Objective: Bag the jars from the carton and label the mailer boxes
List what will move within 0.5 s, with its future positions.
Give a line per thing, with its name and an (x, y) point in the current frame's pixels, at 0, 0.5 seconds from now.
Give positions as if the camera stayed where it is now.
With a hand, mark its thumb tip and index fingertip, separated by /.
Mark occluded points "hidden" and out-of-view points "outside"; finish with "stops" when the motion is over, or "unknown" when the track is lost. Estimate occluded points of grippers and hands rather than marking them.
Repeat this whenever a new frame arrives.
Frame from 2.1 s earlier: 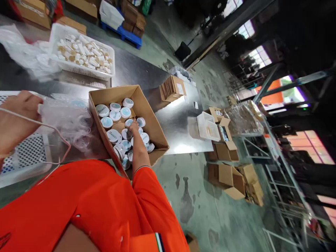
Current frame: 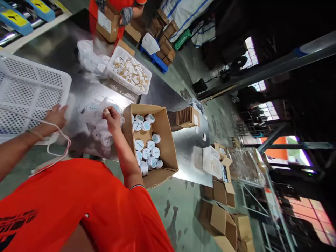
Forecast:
right hand: (111, 104)/(102, 116) (101, 145)/(115, 133)

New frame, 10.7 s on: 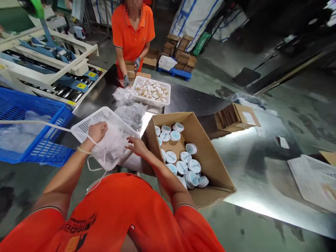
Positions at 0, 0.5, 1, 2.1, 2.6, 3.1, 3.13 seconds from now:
clear plastic bag: hidden (120, 136) (133, 132) (140, 135) (141, 135) (123, 96) (123, 94)
round white jar: hidden hidden hidden (181, 149) (145, 131) (123, 94) (123, 92)
left hand: (107, 130)/(107, 131) (113, 126)/(114, 125) (121, 137)/(120, 135) (133, 135)/(138, 132) (136, 137)/(145, 128) (123, 107)/(129, 101) (122, 104)/(127, 98)
right hand: (125, 147)/(125, 140) (128, 128)/(130, 131) (149, 120)/(151, 126) (171, 151)/(173, 146) (148, 136)/(146, 132) (152, 136)/(154, 127) (153, 137)/(154, 129)

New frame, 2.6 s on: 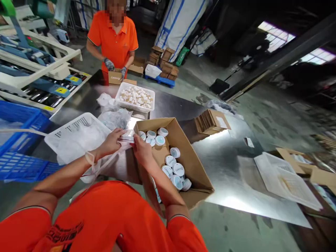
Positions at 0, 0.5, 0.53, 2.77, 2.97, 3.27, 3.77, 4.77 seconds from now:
clear plastic bag: (124, 141) (105, 101) (105, 100) hidden hidden hidden hidden hidden
round white jar: (128, 137) (105, 99) (105, 98) hidden hidden hidden hidden hidden
clear plastic bag: hidden hidden hidden (145, 147) (144, 148) (132, 137) (127, 153) (78, 103)
round white jar: hidden hidden hidden hidden hidden (172, 161) (144, 143) (76, 100)
left hand: (118, 144)/(128, 134) (105, 112)/(112, 107) (104, 109)/(110, 104) (141, 154)/(141, 149) (144, 155)/(142, 146) (125, 133)/(125, 132) (118, 145)/(122, 147) (72, 104)/(76, 93)
right hand: (131, 142)/(129, 137) (135, 142)/(137, 133) (136, 143)/(137, 135) (147, 140)/(146, 147) (147, 139)/(147, 146) (167, 150)/(169, 154) unknown

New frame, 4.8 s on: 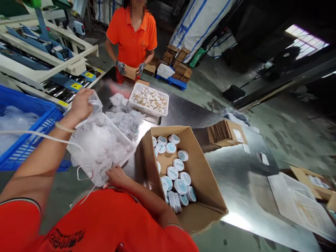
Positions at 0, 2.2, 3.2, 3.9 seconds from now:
white perforated plastic basket: (100, 147) (106, 154) stops
clear plastic bag: hidden (128, 146) (131, 155) (135, 155)
left hand: (89, 104)/(94, 93) (125, 140)/(124, 135) (125, 151)/(127, 150) (126, 153)/(133, 146)
right hand: (105, 187)/(108, 177) (131, 150)/(135, 143) unknown

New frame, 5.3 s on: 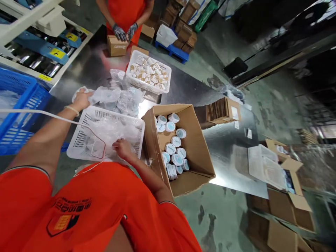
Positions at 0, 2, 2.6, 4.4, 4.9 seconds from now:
clear plastic bag: (82, 94) (88, 99) stops
round white jar: (82, 94) (92, 100) stops
clear plastic bag: hidden (141, 132) (99, 78) (110, 101) (110, 101)
round white jar: hidden (144, 126) (95, 73) (110, 101) (110, 101)
clear plastic bag: hidden hidden hidden (146, 138) (137, 137)
left hand: (91, 100)/(94, 97) (133, 131)/(140, 125) (90, 75)/(96, 66) (146, 132)/(143, 131) (131, 130)/(138, 128)
right hand: (114, 148)/(112, 148) (146, 134)/(148, 125) (124, 134)/(124, 129) (156, 122)/(158, 132) unknown

